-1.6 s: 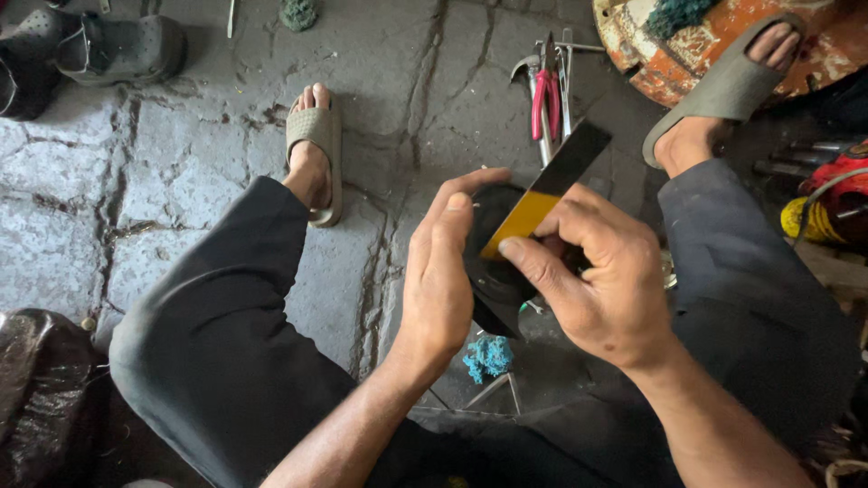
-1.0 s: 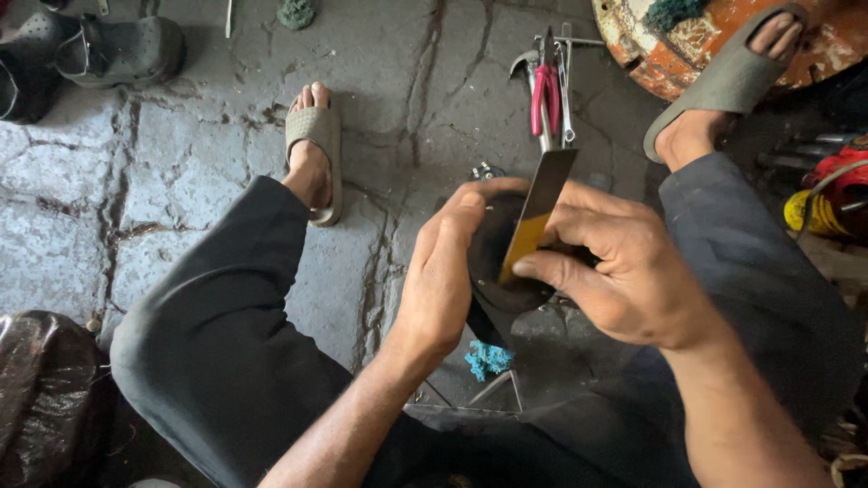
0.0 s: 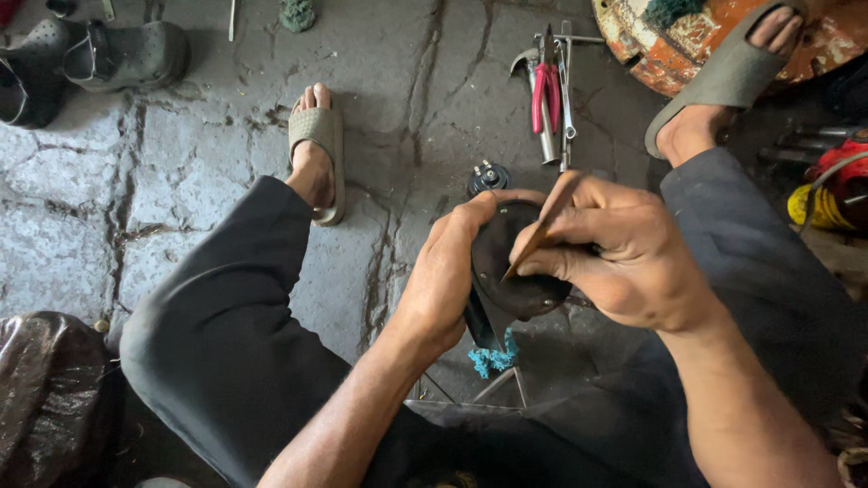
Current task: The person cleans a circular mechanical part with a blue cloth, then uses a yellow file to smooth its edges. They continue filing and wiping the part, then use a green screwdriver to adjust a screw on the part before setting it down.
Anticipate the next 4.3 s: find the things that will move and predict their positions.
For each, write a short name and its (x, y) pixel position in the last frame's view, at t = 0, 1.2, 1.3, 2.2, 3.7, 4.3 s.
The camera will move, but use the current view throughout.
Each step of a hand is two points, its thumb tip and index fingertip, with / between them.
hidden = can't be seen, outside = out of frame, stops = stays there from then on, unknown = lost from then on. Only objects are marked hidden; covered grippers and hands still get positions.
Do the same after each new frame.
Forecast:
round black horn housing: (518, 264) (512, 255) (514, 257) (511, 252) (473, 231) (471, 231)
yellow and black saw blade: (541, 226) (579, 159) (581, 163) (598, 155) (571, 169) (566, 176)
left hand: (483, 199)/(538, 203) (459, 184)/(525, 186) (462, 188)/(526, 187) (452, 187)/(512, 178) (401, 181)/(466, 164) (397, 182)/(464, 167)
right hand: (529, 265)/(522, 246) (537, 204)/(534, 203) (536, 207)/(533, 201) (550, 189)/(554, 180) (536, 222)/(531, 220) (537, 225)/(533, 225)

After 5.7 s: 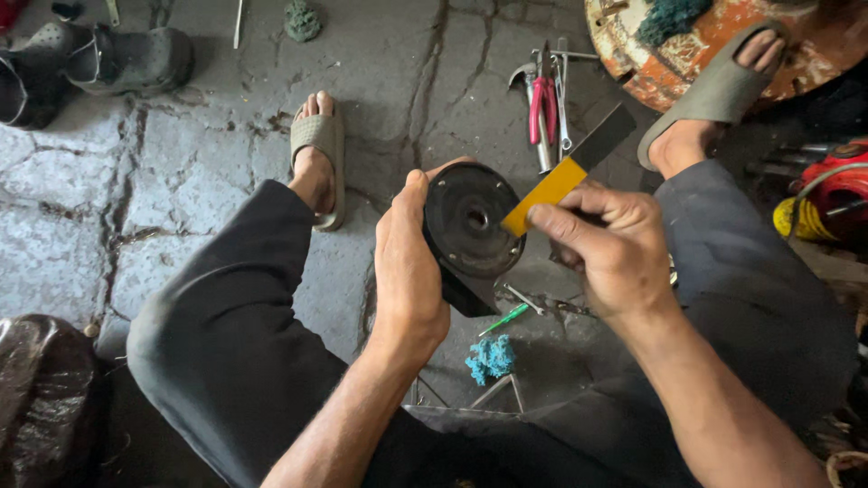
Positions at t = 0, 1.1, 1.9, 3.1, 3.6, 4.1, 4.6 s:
yellow and black saw blade: (568, 169) (558, 180) (560, 176) (572, 174) (567, 172) (566, 175) (685, 135)
left hand: (411, 180)/(467, 173) (417, 179)/(469, 173) (413, 180)/(469, 172) (418, 185)/(462, 182) (413, 188)/(449, 180) (411, 193)/(440, 178) (417, 184)/(468, 182)
right hand: (536, 220)/(535, 223) (530, 231)/(529, 236) (532, 222)/(531, 227) (542, 219)/(539, 222) (540, 219)/(537, 227) (545, 224)/(542, 224) (665, 163)/(661, 181)

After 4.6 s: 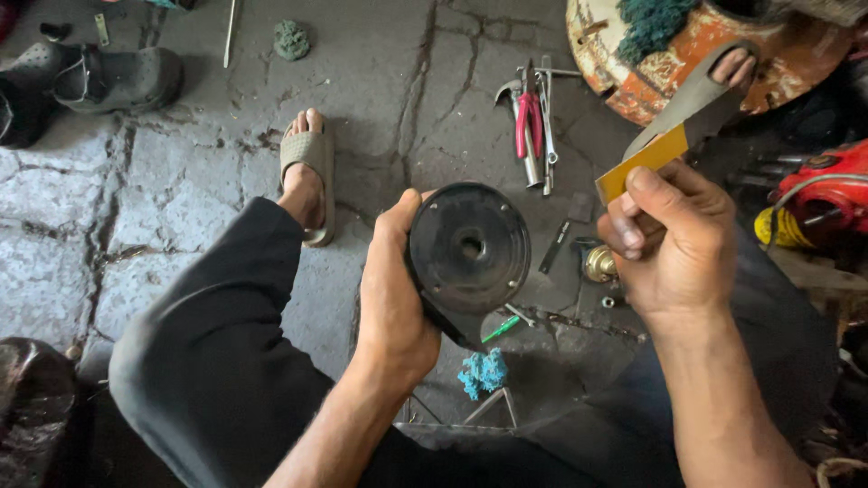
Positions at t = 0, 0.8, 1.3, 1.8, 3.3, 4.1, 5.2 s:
round black horn housing: (468, 253) (474, 279) (469, 274) (470, 259) (455, 258) (454, 255) (465, 262)
yellow and black saw blade: (665, 149) (702, 164) (688, 216) (635, 217) (552, 225) (549, 241) (552, 284)
left hand: (402, 200)/(453, 198) (400, 211)/(481, 205) (396, 213)/(470, 201) (405, 205)/(467, 192) (393, 207)/(451, 198) (392, 210)/(447, 197) (398, 233)/(448, 206)
right hand: (646, 176)/(643, 194) (640, 199)/(630, 197) (605, 251)/(591, 243) (564, 260)/(557, 252) (516, 275)/(518, 265) (501, 289)/(505, 271) (498, 306)/(495, 293)

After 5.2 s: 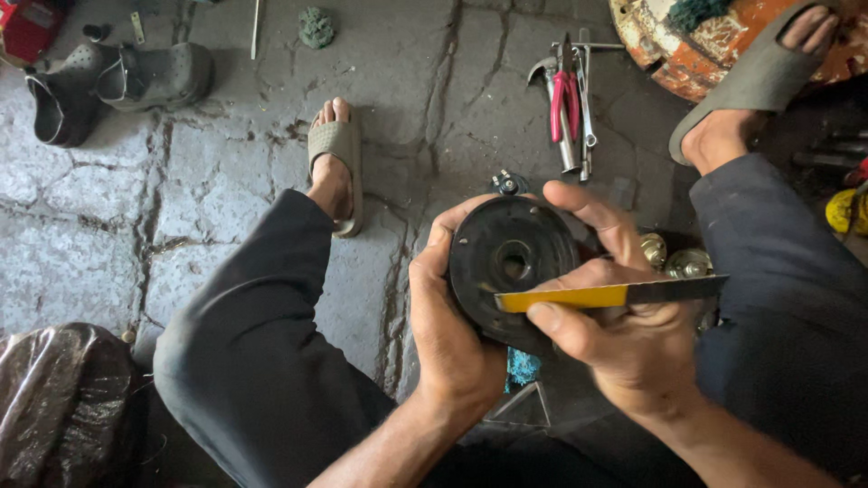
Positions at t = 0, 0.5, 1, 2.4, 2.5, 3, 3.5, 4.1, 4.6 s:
round black horn housing: (513, 268) (513, 270) (526, 279) (523, 291) (529, 299) (520, 294) (534, 303) (529, 293) (539, 318)
yellow and black saw blade: (613, 294) (611, 300) (624, 315) (650, 377) (640, 398) (645, 381) (626, 379) (737, 329) (774, 213)
left hand: (439, 237)/(493, 206) (440, 242)/(494, 211) (448, 245)/(505, 215) (434, 258)/(508, 218) (436, 260)/(512, 220) (427, 264)/(506, 228) (437, 256)/(513, 221) (433, 240)/(518, 221) (438, 254)/(531, 250)
right hand: (549, 317)/(546, 303) (535, 313)/(531, 304) (544, 326)/(540, 314) (548, 388)/(548, 374) (546, 396)/(543, 373) (545, 393)/(539, 376) (537, 379)/(534, 356) (635, 349)/(629, 298) (746, 231)/(765, 227)

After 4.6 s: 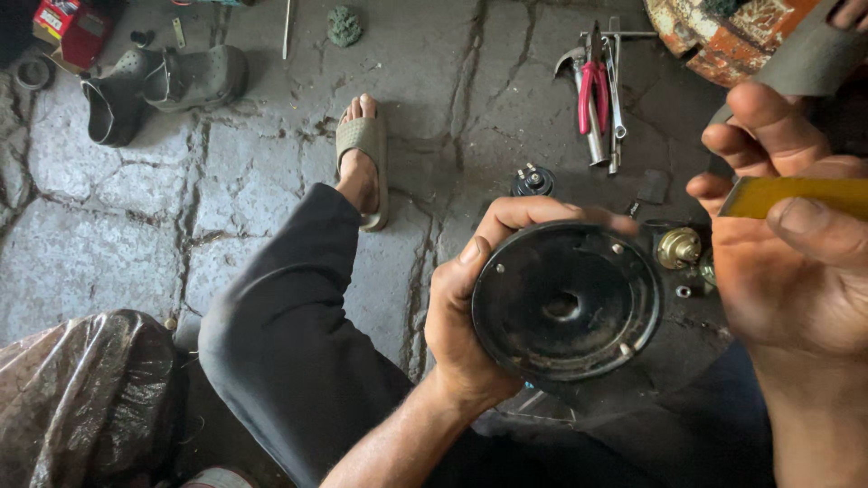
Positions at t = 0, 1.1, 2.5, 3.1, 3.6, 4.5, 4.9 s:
round black horn housing: (566, 305) (521, 257) (462, 282) (475, 290) (495, 276) (468, 274) (476, 269)
yellow and black saw blade: (814, 199) hidden (508, 328) stops
bright blue cloth wad: (543, 372) (543, 372) (453, 274) outside outside outside (460, 278)
left hand: (466, 241)/(558, 239) (414, 217)/(503, 197) (432, 212)/(491, 184) (408, 209)/(501, 190) (429, 211)/(516, 184) (403, 219)/(481, 179) (448, 222)/(469, 184)
right hand: (783, 219)/(804, 214) (566, 232)/(561, 221) (512, 304)/(474, 278) (780, 325)/(716, 304) (658, 352)/(615, 362) (617, 343)/(605, 317) (531, 281)/(498, 237)

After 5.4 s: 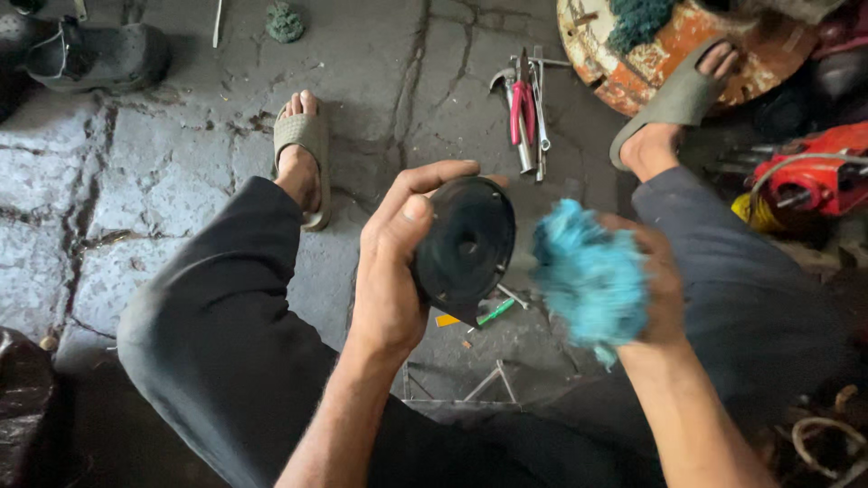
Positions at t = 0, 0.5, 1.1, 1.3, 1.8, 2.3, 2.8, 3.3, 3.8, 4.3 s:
round black horn housing: (464, 247) (460, 249) (480, 235) (504, 243) (490, 266) (485, 264) (486, 275) (482, 273) (483, 268) (484, 261)
bright blue cloth wad: (590, 278) (601, 301) (435, 275) (383, 267) (383, 267) (383, 267) (383, 267) hidden hidden hidden
left hand: (415, 203)/(465, 173) (401, 202)/(460, 172) (541, 280)/(494, 167) (534, 300)/(522, 185) (494, 266)/(480, 212) (487, 259)/(467, 212) (490, 267)/(476, 217) (477, 262)/(459, 213) (484, 257)/(469, 204) (486, 252)/(467, 202)
right hand: (608, 258)/(585, 242) (615, 294)/(573, 275) (516, 281)/(495, 241) (556, 265)/(516, 226) (547, 265)/(504, 236) (543, 290)/(548, 236) (570, 447)/(605, 353) (502, 432)/(522, 362) (532, 278)/(528, 278) (493, 266)/(512, 267)

